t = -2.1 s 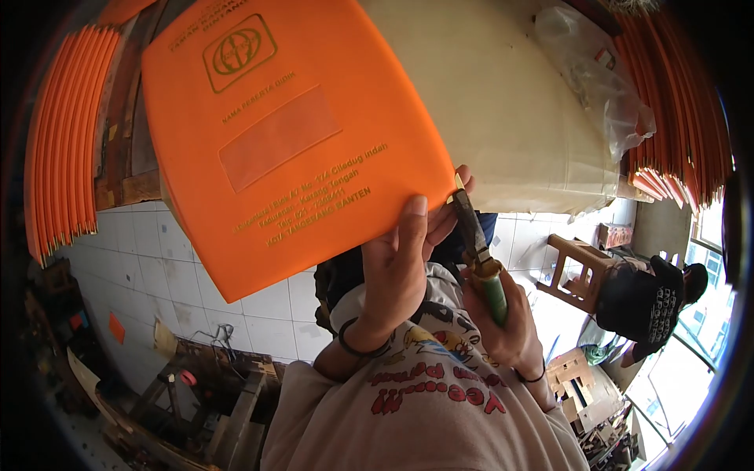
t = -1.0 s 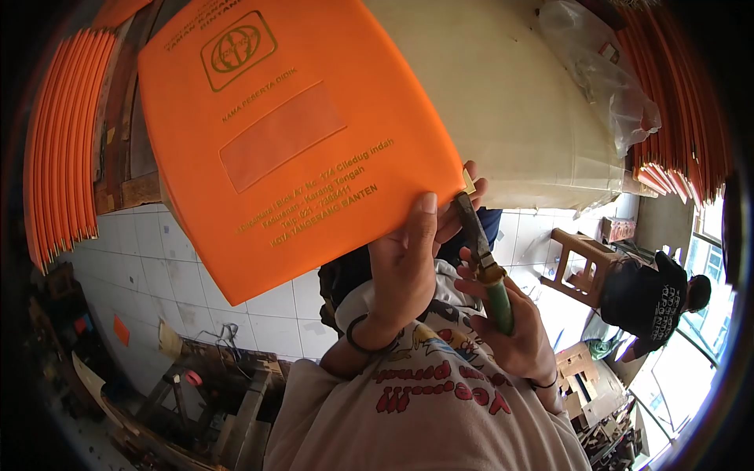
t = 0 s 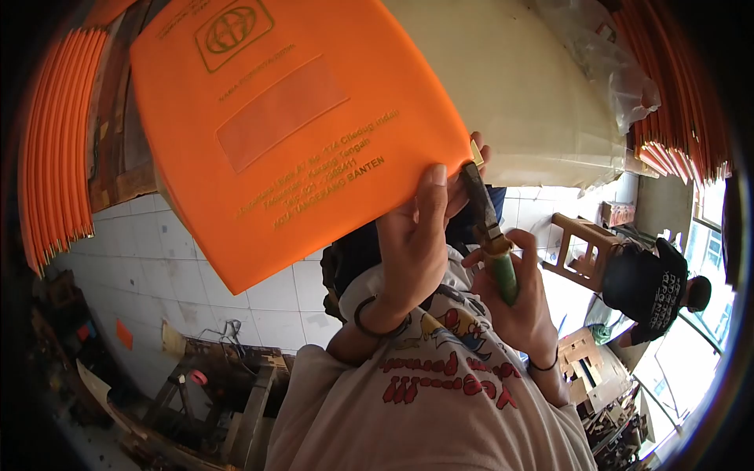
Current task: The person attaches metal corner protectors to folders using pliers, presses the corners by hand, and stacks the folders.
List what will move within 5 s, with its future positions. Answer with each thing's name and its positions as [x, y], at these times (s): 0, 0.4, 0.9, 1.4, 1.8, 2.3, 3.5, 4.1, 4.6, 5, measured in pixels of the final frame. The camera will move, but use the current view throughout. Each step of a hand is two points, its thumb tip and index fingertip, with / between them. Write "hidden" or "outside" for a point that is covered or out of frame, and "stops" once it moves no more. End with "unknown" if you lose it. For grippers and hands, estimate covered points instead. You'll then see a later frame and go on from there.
right hand: [482, 274]/[486, 252] [489, 299]/[468, 268] [489, 302]/[469, 268] [485, 263]/[484, 246] [486, 290]/[479, 271] [489, 290]/[474, 264] [493, 296]/[478, 270] [505, 266]/[501, 250] [497, 275]/[494, 261] [500, 292]/[485, 263]

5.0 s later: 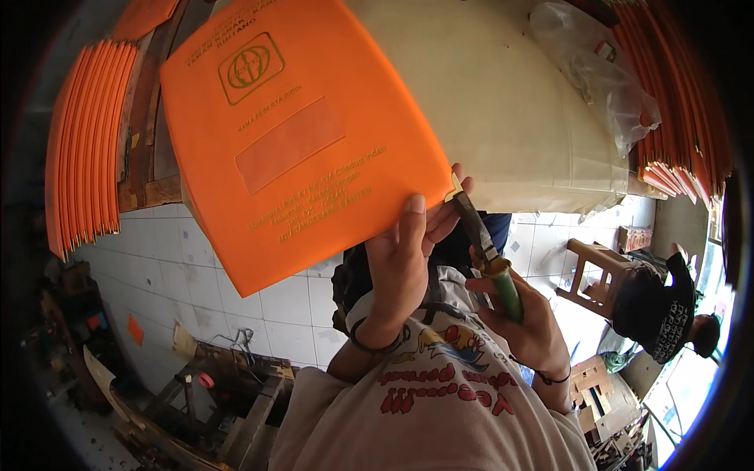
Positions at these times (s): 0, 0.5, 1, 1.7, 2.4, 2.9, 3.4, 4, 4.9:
orange folder with gold print: [297, 139] [298, 139] [291, 139] [277, 140] [220, 162] [187, 163] [176, 154] [190, 142] [175, 155]
green and yellow handled pliers: [488, 253] [490, 248] [491, 248] [552, 201] [436, 60] stops
gold metal corner protector: [456, 187] [455, 186] [454, 191] [451, 200] [335, 291] [262, 291] [230, 279] stops
left hand: [414, 193]/[437, 167] [415, 195]/[437, 166] [414, 195]/[432, 167] [412, 204]/[431, 172] [330, 299]/[271, 261] [271, 289]/[230, 282] [242, 275]/[221, 282] stops
right hand: [484, 313]/[471, 285] [496, 294]/[489, 287] [489, 310]/[476, 275] [547, 251]/[543, 239] [454, 107]/[459, 64] [294, 208]/[246, 189] [301, 184]/[246, 172] unknown

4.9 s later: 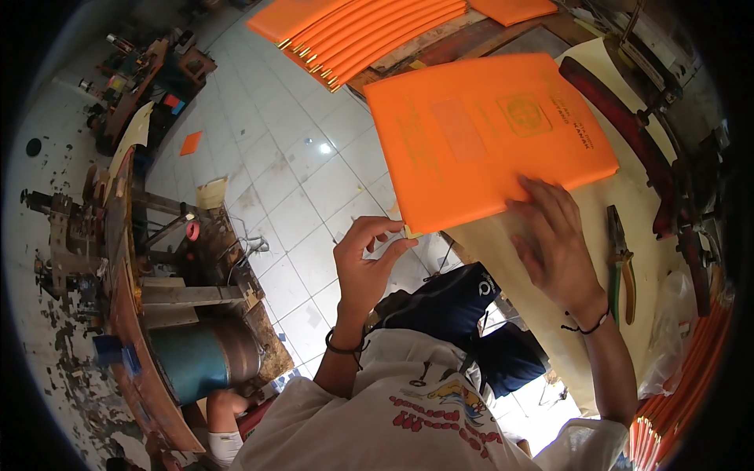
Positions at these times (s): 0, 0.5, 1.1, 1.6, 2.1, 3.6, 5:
left hand: [412, 242]/[399, 226] [412, 244]/[401, 224] [410, 242]/[400, 225] [414, 243]/[402, 226] [418, 242]/[403, 228] [424, 239]/[405, 232] [408, 237]/[396, 208]

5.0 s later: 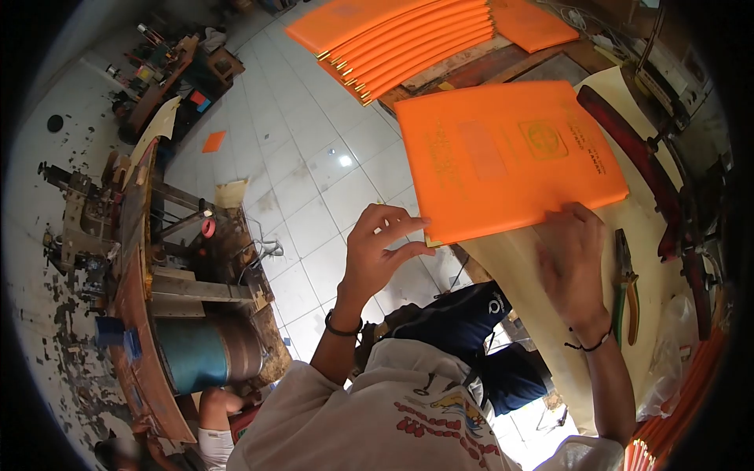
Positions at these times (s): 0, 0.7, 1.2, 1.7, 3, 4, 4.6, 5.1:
orange folder with gold print: [504, 155] [503, 154] [521, 177] [501, 190] [504, 182] [511, 182] [531, 208] [528, 211]
green and yellow handled pliers: [627, 278] [627, 278] [627, 278] [627, 278] [627, 278] [627, 278] [626, 364] [538, 375]
gold metal corner protector: [431, 243] [455, 248] [500, 292] [527, 325] hidden [551, 293] [579, 307] [576, 306]
left hand: [428, 247]/[420, 219] [454, 257]/[453, 235] [492, 290]/[476, 246] [512, 328]/[518, 297] [508, 266]/[523, 258] [524, 260]/[542, 259] [571, 288]/[584, 287] [567, 286]/[580, 287]
right hand: [551, 252]/[555, 218] [555, 231]/[526, 227] [557, 237]/[540, 235] [562, 249]/[545, 232] [526, 308]/[548, 250] [610, 305]/[637, 280] [604, 407]/[594, 373] [500, 409]/[513, 381]

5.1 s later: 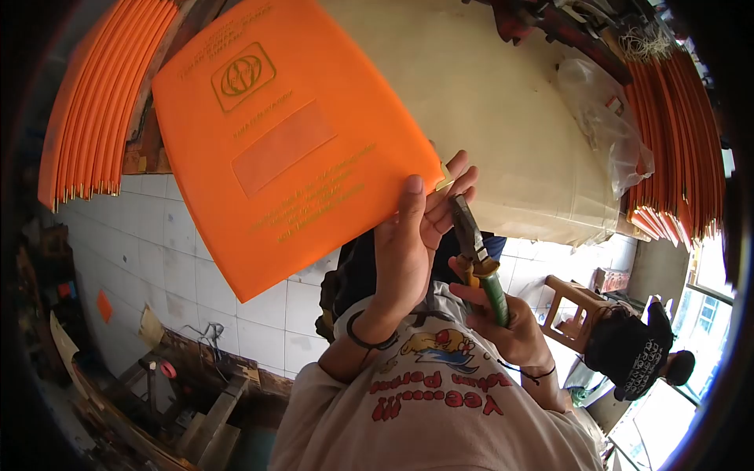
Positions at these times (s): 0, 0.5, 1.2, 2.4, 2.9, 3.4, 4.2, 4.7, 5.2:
right hand: [471, 321]/[456, 288] [468, 331]/[457, 291] [480, 312]/[456, 283] [480, 317]/[461, 280] [460, 303]/[461, 278] [465, 302]/[466, 285] [471, 324]/[447, 282] [474, 306]/[469, 260] [477, 304]/[465, 265]

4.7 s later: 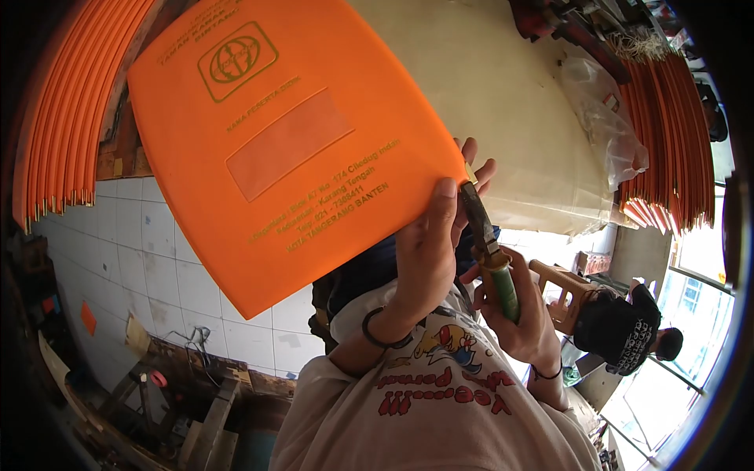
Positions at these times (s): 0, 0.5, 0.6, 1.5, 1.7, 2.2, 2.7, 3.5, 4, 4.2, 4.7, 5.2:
right hand: [491, 303]/[486, 257] [494, 300]/[481, 262] [494, 298]/[482, 262] [490, 303]/[475, 263] [487, 295]/[481, 249] [489, 298]/[483, 269] [501, 298]/[480, 266] [501, 299]/[485, 269] [489, 287]/[480, 267] [491, 281]/[484, 260] [488, 275]/[488, 252] [501, 308]/[488, 274]

